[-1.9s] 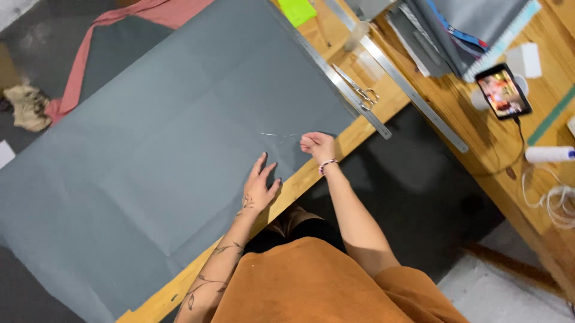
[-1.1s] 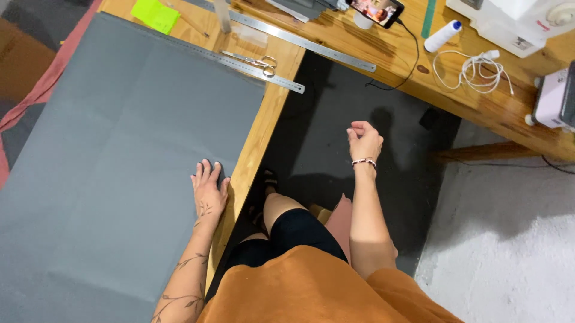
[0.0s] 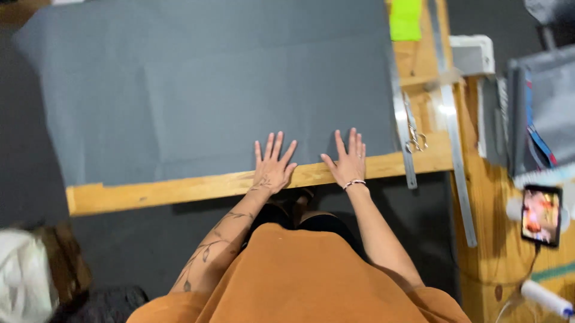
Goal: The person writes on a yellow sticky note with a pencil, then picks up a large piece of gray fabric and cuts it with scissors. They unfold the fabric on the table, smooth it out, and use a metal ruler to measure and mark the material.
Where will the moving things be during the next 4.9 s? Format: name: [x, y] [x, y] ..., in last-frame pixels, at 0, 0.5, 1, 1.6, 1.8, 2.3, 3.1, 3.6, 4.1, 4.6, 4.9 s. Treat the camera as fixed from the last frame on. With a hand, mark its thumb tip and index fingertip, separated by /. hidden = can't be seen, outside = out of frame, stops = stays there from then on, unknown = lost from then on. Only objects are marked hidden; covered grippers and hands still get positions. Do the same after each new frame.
long metal ruler: [448, 103] [448, 103] [448, 103] [448, 103] [448, 103] [448, 103] [448, 103] [448, 103] [448, 103] [480, 76] [502, 40]
left hand: [297, 162]/[295, 142] [302, 166]/[296, 143] [302, 165]/[295, 143] [308, 175]/[295, 148] [294, 175]/[280, 151] [243, 170]/[219, 156] [303, 163]/[288, 136] [307, 161]/[289, 133] stops
right hand: [322, 154]/[337, 131] [323, 157]/[337, 133] [324, 159]/[338, 134] [326, 160]/[337, 136] [327, 161]/[338, 136] [329, 162]/[341, 137] [328, 159]/[339, 135] [418, 147]/[423, 147] [442, 171]/[461, 161] [461, 161]/[480, 150] [475, 148]/[502, 138]

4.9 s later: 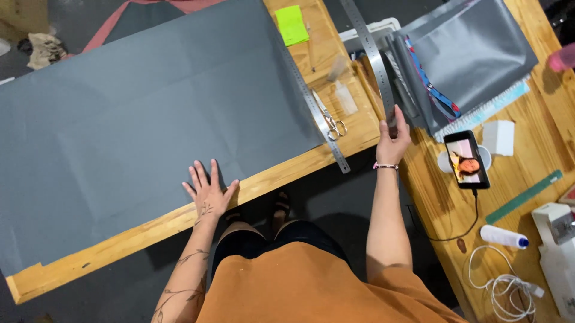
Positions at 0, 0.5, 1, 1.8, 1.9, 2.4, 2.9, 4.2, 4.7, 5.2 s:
long metal ruler: [359, 25] [150, 107] [161, 205] [165, 207] [168, 208] [183, 202] [174, 198] [163, 209] stops
left hand: [238, 181]/[214, 160] [237, 183]/[215, 164] [225, 197]/[221, 189] [154, 215]/[120, 221] [154, 217]/[124, 220] [162, 214]/[148, 214] [154, 212]/[145, 210] [106, 233]/[64, 245] [107, 233]/[68, 245] [106, 233]/[70, 243]
right hand: [381, 123]/[397, 107] [279, 142]/[273, 123] [251, 167]/[240, 159] [255, 168]/[249, 163] [257, 167]/[251, 163] [260, 164]/[256, 159] [256, 164]/[253, 161] [264, 167]/[264, 157] stops

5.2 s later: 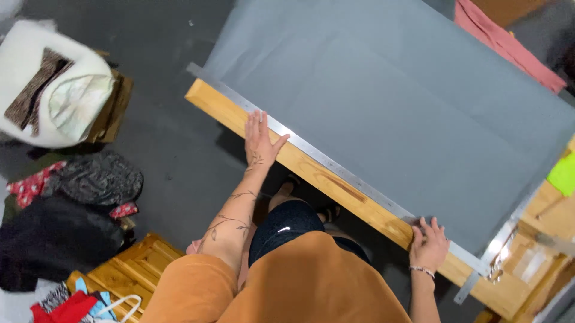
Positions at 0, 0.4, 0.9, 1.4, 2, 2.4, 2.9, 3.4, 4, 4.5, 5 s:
short metal ruler: [519, 211] [519, 211] [519, 211] [519, 211] [525, 224] stops
metal scissors: [500, 257] [500, 257] [500, 257] [500, 257] [512, 259] stops
right hand: [416, 227]/[421, 220] [428, 236]/[440, 228] [450, 245]/[450, 237] [479, 280]/[487, 275] [499, 280]/[510, 277] [461, 258]/[468, 250] [459, 258]/[464, 251] [458, 257]/[460, 252] [457, 255]/[461, 250] stops

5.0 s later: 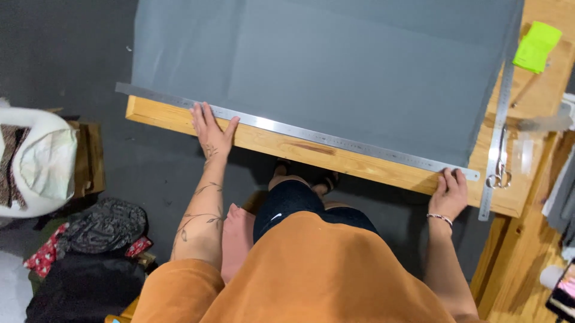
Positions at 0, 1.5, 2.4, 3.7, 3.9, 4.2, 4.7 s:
right hand: [441, 175]/[449, 168] [387, 169]/[392, 154] [386, 169]/[399, 153] [434, 178]/[460, 173] [433, 177]/[460, 173] [430, 177]/[453, 172] [431, 178]/[454, 174]

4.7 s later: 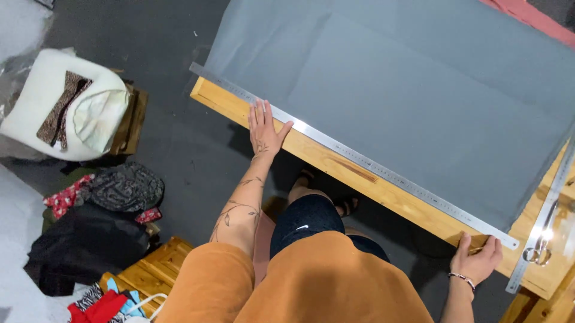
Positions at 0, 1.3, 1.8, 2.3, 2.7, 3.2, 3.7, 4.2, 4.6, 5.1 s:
long metal ruler: [346, 152] [338, 147] [334, 143] [337, 144] [334, 143] [333, 144] [336, 150] [337, 149] [340, 152] [346, 154]
left hand: [291, 123]/[266, 100] [294, 126]/[268, 101] [292, 123]/[269, 101] [293, 121]/[267, 101] [293, 121]/[267, 101] [290, 125]/[266, 102] [293, 123]/[265, 105] [285, 119]/[266, 105] [284, 123]/[269, 103] [310, 133]/[337, 152]
right hand: [469, 234]/[494, 237] [466, 235]/[493, 237] [472, 236]/[497, 238] [473, 235]/[499, 238] [474, 235]/[500, 238] [441, 205]/[508, 230] [435, 206]/[502, 223] [435, 205]/[498, 222] [436, 205]/[499, 223] [437, 203]/[505, 226]

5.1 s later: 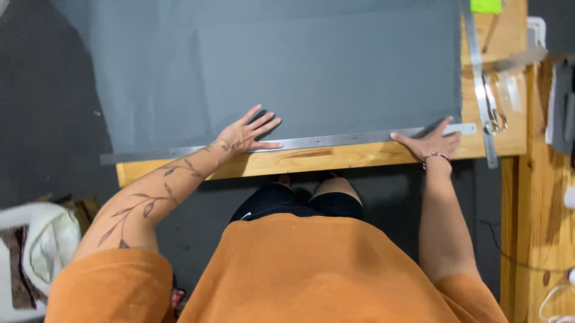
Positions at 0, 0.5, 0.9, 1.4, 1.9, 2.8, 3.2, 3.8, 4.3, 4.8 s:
long metal ruler: [289, 144] [298, 141] [297, 142] [288, 142] [311, 142] [327, 140] [327, 140] [336, 137] [328, 137] [317, 138]
wooden pencil: [491, 33] [491, 33] [491, 33] [491, 33] [491, 33] [491, 33] [491, 33] [495, 19] [474, 98] [470, 131]
left hand: [248, 145]/[282, 146] [255, 143]/[283, 145] [253, 142]/[283, 145] [255, 146]/[283, 144] [318, 132]/[341, 133] [316, 132]/[347, 135] [319, 130]/[349, 136] [319, 111]/[356, 134] [315, 108]/[354, 133] [311, 127]/[348, 133]
right hand: [388, 136]/[452, 118] [394, 134]/[451, 114] [343, 139]/[393, 122] [330, 143]/[385, 120] [333, 142]/[387, 117] [342, 139]/[385, 111] [409, 103]/[443, 92] [481, 39]/[490, 34] [470, 90]/[470, 88] [452, 130]/[447, 128]

